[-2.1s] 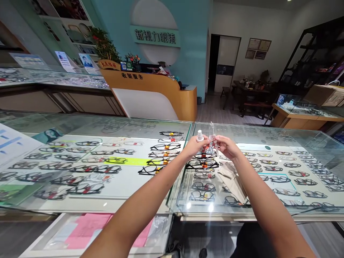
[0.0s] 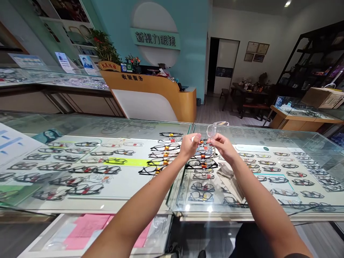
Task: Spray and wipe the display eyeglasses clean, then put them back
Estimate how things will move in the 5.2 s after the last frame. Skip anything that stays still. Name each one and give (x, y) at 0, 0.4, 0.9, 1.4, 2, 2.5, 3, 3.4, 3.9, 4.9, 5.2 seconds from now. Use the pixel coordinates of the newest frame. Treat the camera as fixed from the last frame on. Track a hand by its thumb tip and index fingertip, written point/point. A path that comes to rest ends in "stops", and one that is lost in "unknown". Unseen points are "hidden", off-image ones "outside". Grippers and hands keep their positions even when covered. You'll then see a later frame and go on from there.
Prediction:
clear-framed eyeglasses: (213, 136) (209, 136) (215, 137) (219, 135) (225, 132) (234, 129) (234, 128) (229, 129) (221, 133) (217, 131) (215, 132)
small white-capped spray bottle: (193, 139) (192, 140) (168, 120) hidden hidden (146, 136) stops
beige cleaning cloth: (230, 181) (230, 181) (230, 181) (230, 181) (230, 181) (234, 183) (232, 171) (212, 146) (211, 136) (216, 150) (215, 150)
left hand: (202, 132)/(196, 145) (200, 135)/(193, 145) (171, 116)/(174, 125) unknown
right hand: (209, 140)/(214, 142) (208, 142)/(211, 144) (214, 136)/(216, 138) (217, 134)/(220, 135) (222, 131)/(226, 133) (232, 126)/(235, 129) (233, 126)/(235, 128) (227, 129)/(229, 132) (218, 133)/(221, 135) (217, 134)/(218, 137) (215, 135)/(215, 138)

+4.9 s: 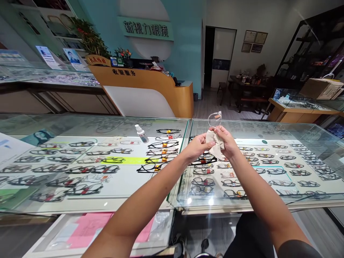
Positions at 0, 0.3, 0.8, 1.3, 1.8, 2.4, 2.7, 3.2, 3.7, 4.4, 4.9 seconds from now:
clear-framed eyeglasses: (215, 126) (213, 126) (217, 124) (216, 126) (217, 125) (218, 124) (215, 125) (206, 124) (206, 134) (204, 134) (209, 141)
beige cleaning cloth: (215, 145) (214, 145) (216, 143) (214, 144) (212, 142) (213, 141) (213, 142) (203, 129) (203, 134) stops
left hand: (218, 142)/(217, 139) (220, 142)/(214, 139) (215, 138)/(214, 140) (215, 135)/(213, 137) (217, 140)/(216, 135) (218, 141)/(217, 136) (214, 133)/(214, 135) (198, 122)/(206, 130) (209, 136)/(207, 131) (208, 134)/(207, 127) (205, 129)/(206, 129)
right hand: (215, 129)/(217, 131) (213, 129)/(213, 133) (217, 127)/(217, 131) (213, 130)/(214, 133) (216, 129)/(216, 131) (218, 127)/(217, 131) (214, 131)/(212, 132) (209, 133)/(213, 139) (208, 136)/(208, 140) (208, 136)/(206, 138) (208, 135)/(207, 137)

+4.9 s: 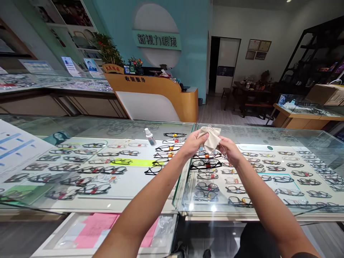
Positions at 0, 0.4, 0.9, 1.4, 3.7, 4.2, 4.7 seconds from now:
clear-framed eyeglasses: (214, 145) (208, 140) (237, 125) (240, 123) (214, 93) stops
beige cleaning cloth: (210, 138) (209, 136) (218, 141) (250, 179) stops
left hand: (211, 134)/(212, 134) (206, 127)/(209, 134) (214, 134)/(217, 139) (229, 155)/(227, 154) (205, 103)/(180, 78) (203, 103)/(177, 76) (203, 105)/(177, 75)
right hand: (214, 140)/(212, 142) (207, 145)/(204, 144) (239, 124)/(236, 126) (244, 119)/(240, 126) unknown

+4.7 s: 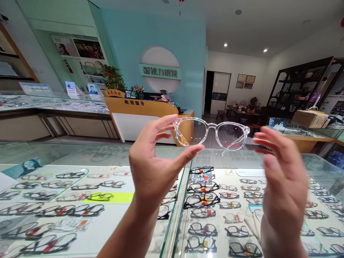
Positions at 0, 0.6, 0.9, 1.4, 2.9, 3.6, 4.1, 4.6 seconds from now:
clear-framed eyeglasses: (211, 133) (210, 134) (213, 134) (214, 134) (224, 137) (217, 143) (216, 142) (218, 154)
left hand: (202, 144)/(178, 118) (204, 143)/(179, 120) (204, 142)/(183, 122) (205, 143)/(185, 117) (221, 152)/(192, 113) (218, 166)/(185, 124) (216, 157)/(185, 130) (202, 131)/(213, 140)
right hand: (259, 153)/(260, 130) (244, 145)/(238, 133) (246, 148)/(241, 133) (251, 146)/(244, 132) (263, 135)/(250, 130) (254, 133)/(243, 134) (250, 133)/(241, 136) (220, 158)/(218, 131)

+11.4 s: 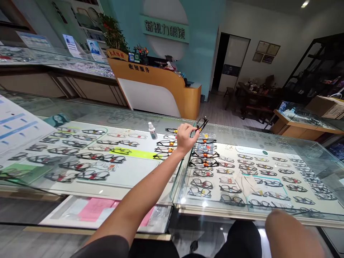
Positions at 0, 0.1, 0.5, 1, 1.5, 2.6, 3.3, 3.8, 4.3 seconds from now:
black-framed eyeglasses: (197, 128) (199, 129) (199, 129) (205, 133) (210, 139) (213, 140) (208, 130) (213, 138) (225, 134)
left hand: (197, 129)/(196, 131) (197, 130)/(197, 131) (198, 130)/(197, 132) (204, 134)/(202, 137) (210, 139)/(206, 143) (213, 146)/(212, 143) (208, 137)/(205, 135) (212, 144)/(210, 141) (177, 121)/(174, 118)

